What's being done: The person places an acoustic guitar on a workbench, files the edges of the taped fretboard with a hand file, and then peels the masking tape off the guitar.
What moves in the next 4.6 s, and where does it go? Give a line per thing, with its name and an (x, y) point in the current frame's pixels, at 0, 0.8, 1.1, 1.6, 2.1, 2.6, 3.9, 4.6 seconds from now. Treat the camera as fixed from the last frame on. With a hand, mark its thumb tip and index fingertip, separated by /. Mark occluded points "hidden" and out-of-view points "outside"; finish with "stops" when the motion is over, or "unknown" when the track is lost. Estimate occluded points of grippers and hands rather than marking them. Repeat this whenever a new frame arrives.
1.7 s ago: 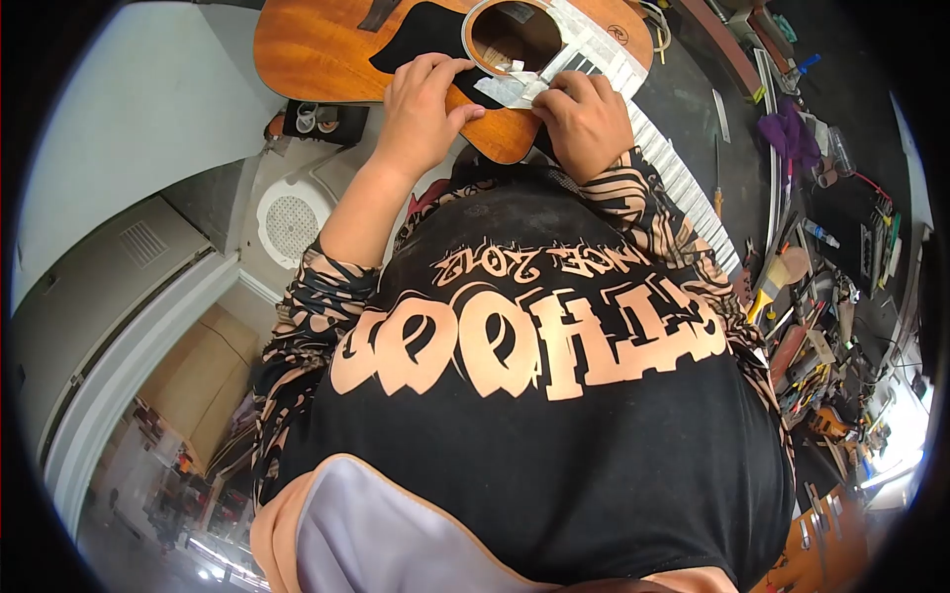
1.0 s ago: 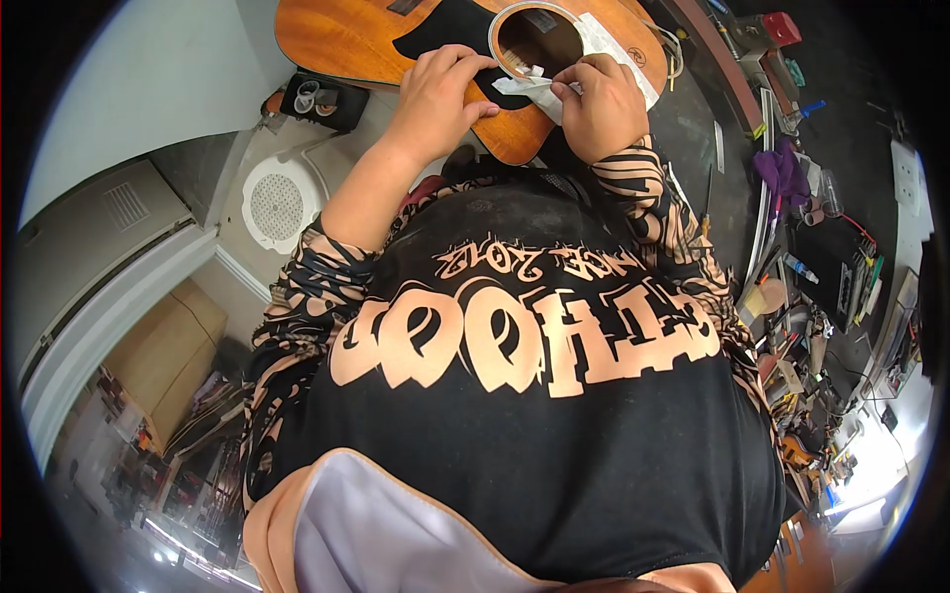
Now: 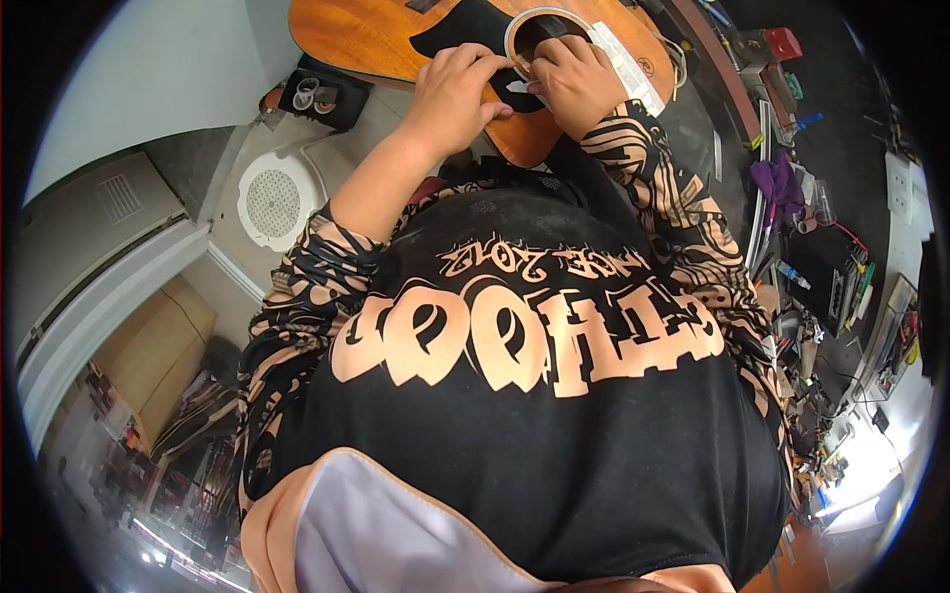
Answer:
crumpled white masking tape: (520, 85) (547, 90) (565, 103) (590, 124) (671, 166) (652, 197) (623, 116) (613, 111)
left hand: (506, 108)/(509, 62) (505, 106)/(508, 62) (505, 107)/(509, 61) (535, 107)/(539, 57) (568, 93)/(559, 86) (590, 98)/(568, 93) (645, 95)/(627, 92) (634, 86)/(620, 87)
right hand: (535, 86)/(538, 69) (559, 93)/(563, 80) (586, 115)/(589, 102) (617, 140)/(622, 131) (670, 169)/(677, 168) (657, 202)/(664, 202) (608, 142)/(628, 131) (618, 134)/(620, 134)

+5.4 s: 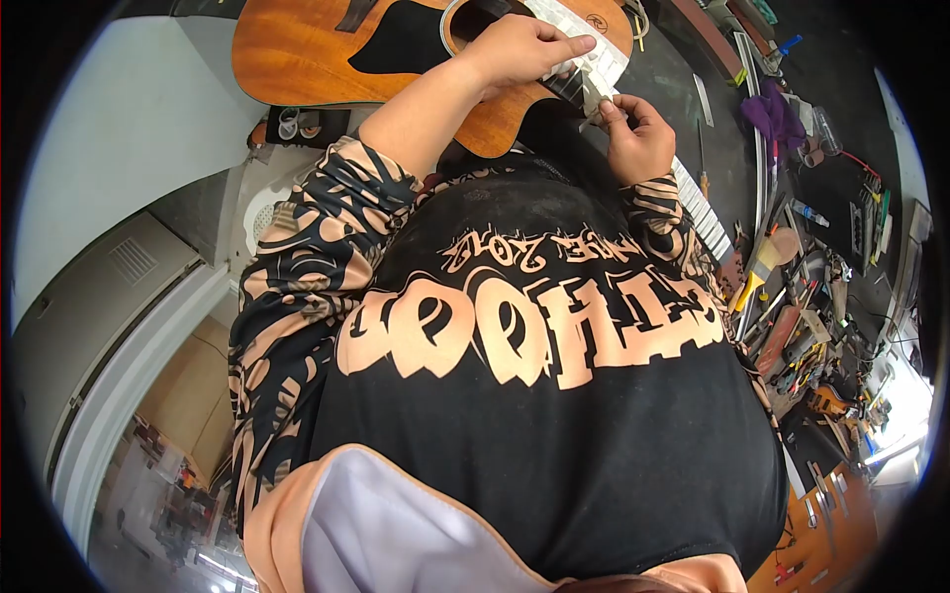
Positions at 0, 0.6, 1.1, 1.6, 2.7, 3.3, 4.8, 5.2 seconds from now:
crumpled white masking tape: (592, 87) (598, 96) (611, 94) (616, 97) (722, 37) (685, 119) (642, 98) (641, 100)
left hand: (594, 50)/(574, 59) (591, 78)/(578, 55) (583, 116)/(597, 55) (572, 107)/(589, 30) (562, 106)/(568, 22) (486, 2)/(492, 8) (455, 24)/(460, 21) (454, 15)/(459, 19)
right hand: (602, 103)/(608, 102) (616, 102)/(620, 101) (630, 104)/(630, 104) (641, 106)/(640, 105) (752, 65)/(754, 61) (708, 146)/(710, 141) (656, 123)/(658, 123) (659, 119)/(663, 121)

